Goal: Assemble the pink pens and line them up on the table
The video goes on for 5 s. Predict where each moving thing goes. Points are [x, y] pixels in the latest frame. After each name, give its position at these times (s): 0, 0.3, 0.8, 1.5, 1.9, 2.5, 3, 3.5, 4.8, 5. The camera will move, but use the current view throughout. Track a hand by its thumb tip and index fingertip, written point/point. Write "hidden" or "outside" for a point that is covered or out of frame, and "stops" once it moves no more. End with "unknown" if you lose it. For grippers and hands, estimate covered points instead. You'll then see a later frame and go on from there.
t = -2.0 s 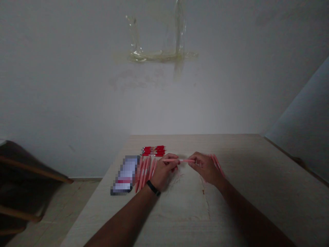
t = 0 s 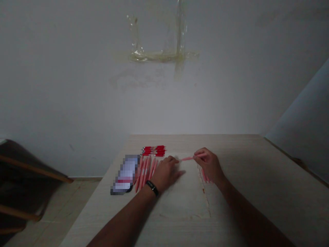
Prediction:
pink pen: [191, 158] [188, 158] [179, 158] [176, 158] [176, 158] [180, 164] [189, 164] [218, 159] [223, 168] [223, 168]
left hand: [183, 174]/[181, 164] [183, 164]/[185, 162] [176, 157]/[176, 158] [172, 155]/[173, 157] [173, 156]/[173, 157] [177, 162]/[177, 161] [180, 163]/[180, 159] [178, 171]/[182, 165] stops
right hand: [195, 156]/[196, 157] [191, 159]/[194, 159] [190, 162]/[188, 161] [189, 164]/[186, 162] [189, 163]/[186, 162] [187, 168]/[187, 169] [193, 168]/[193, 168] [223, 163]/[223, 165] [227, 169]/[228, 171] [228, 170]/[227, 170]

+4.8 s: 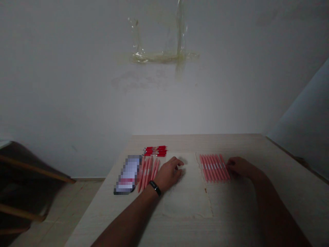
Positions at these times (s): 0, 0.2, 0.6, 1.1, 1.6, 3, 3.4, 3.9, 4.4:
pink pen: [158, 169] [158, 169] [158, 169] [158, 169] [158, 169] hidden [163, 167] [176, 163] [177, 156]
stained white paper sheet: [186, 185] [186, 185] [186, 185] [186, 185] [186, 185] [186, 185] [180, 186] [182, 179] [184, 175]
left hand: [179, 172]/[184, 166] [179, 172]/[184, 166] [180, 172]/[183, 166] [180, 172]/[184, 166] [181, 172]/[184, 167] [163, 165]/[166, 157] [164, 161]/[165, 156] [171, 157]/[167, 158] [172, 156]/[171, 158]
right hand: [229, 168]/[229, 170] [229, 170]/[229, 170] [230, 171]/[229, 170] [229, 170]/[228, 170] [205, 170]/[205, 172] [202, 169]/[202, 170] [197, 172]/[196, 171] [192, 173]/[188, 170] [192, 173]/[190, 165]

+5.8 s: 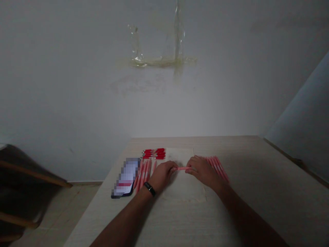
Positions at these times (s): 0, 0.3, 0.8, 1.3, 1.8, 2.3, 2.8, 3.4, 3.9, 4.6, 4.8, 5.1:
pink pen: [181, 168] [183, 169] [182, 167] [183, 167] [182, 168] [183, 169] [184, 171] [192, 161] [191, 164] [186, 171] [187, 168] [193, 164]
pink pen cap: hidden hidden hidden hidden hidden hidden [177, 169] [183, 173] [184, 178] stops
thin white pen refill: hidden hidden hidden hidden hidden hidden hidden [185, 158] [184, 160] [180, 173] [181, 171] [182, 168]
left hand: [177, 168]/[178, 171] [177, 169]/[178, 170] [177, 166]/[179, 169] [178, 167]/[179, 169] [179, 168]/[180, 170] [180, 169]/[181, 170] [179, 169]/[180, 169] [180, 176]/[183, 173] [184, 178]/[186, 176] [179, 175]/[181, 173] [177, 173]/[180, 173] [175, 172]/[177, 172]
right hand: [186, 170]/[189, 170] [188, 167]/[190, 170] [188, 166]/[188, 169] [187, 168]/[188, 166] [186, 169]/[186, 170] [190, 171]/[187, 169] [188, 173]/[182, 170] [195, 165]/[190, 163] [194, 166]/[189, 164] [187, 173]/[185, 172] [190, 170]/[187, 170] [195, 166]/[192, 165]

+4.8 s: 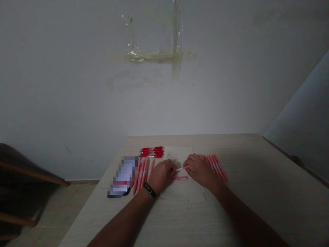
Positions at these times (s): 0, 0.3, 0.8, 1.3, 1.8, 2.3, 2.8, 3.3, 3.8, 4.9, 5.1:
pink pen: [186, 167] [191, 163] [190, 164] [189, 164] [190, 164] [183, 169] [189, 167] [195, 166] hidden [181, 166] [180, 166]
right hand: [188, 169]/[185, 169] [193, 164]/[190, 164] [191, 165]/[186, 165] [191, 166]/[186, 163] [192, 166]/[187, 163] [183, 171]/[180, 168] [189, 168]/[184, 166] [195, 167]/[195, 168] [180, 172]/[181, 172] [184, 169]/[180, 164] [185, 167]/[184, 167]

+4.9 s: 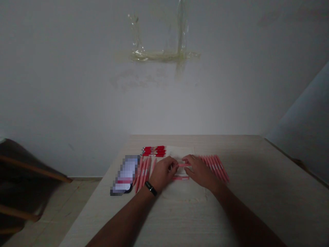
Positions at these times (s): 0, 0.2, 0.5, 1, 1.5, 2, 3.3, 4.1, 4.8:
left hand: [177, 166]/[178, 168] [176, 166]/[177, 167] [175, 167]/[177, 165] [177, 171]/[177, 170] [178, 180]/[179, 179] [182, 176]/[181, 174] [178, 181]/[180, 180] stops
right hand: [186, 168]/[183, 164] [187, 167]/[187, 167] [186, 169]/[186, 169] [188, 169]/[186, 168] [189, 167]/[188, 166] [186, 173]/[186, 173] [195, 173]/[195, 172] [193, 173]/[193, 173] [193, 178]/[191, 178]

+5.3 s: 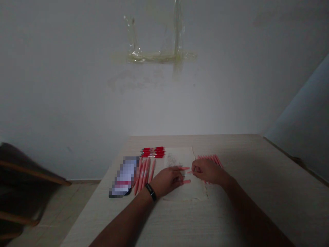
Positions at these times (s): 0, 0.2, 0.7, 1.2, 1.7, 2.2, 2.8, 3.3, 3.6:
left hand: [184, 183]/[183, 184] [181, 179]/[181, 178] [173, 172]/[174, 173] [172, 173]/[173, 173] [166, 163]/[166, 164] [166, 164]/[167, 165] [168, 170]/[171, 171] [169, 172]/[172, 174] [175, 173]/[177, 174]
right hand: [196, 173]/[195, 174] [193, 174]/[192, 175] [189, 171]/[187, 170] [190, 170]/[188, 171] [195, 164]/[194, 166] [196, 165]/[195, 167] [195, 170]/[194, 169] [192, 171]/[191, 172] [187, 175]/[186, 175]

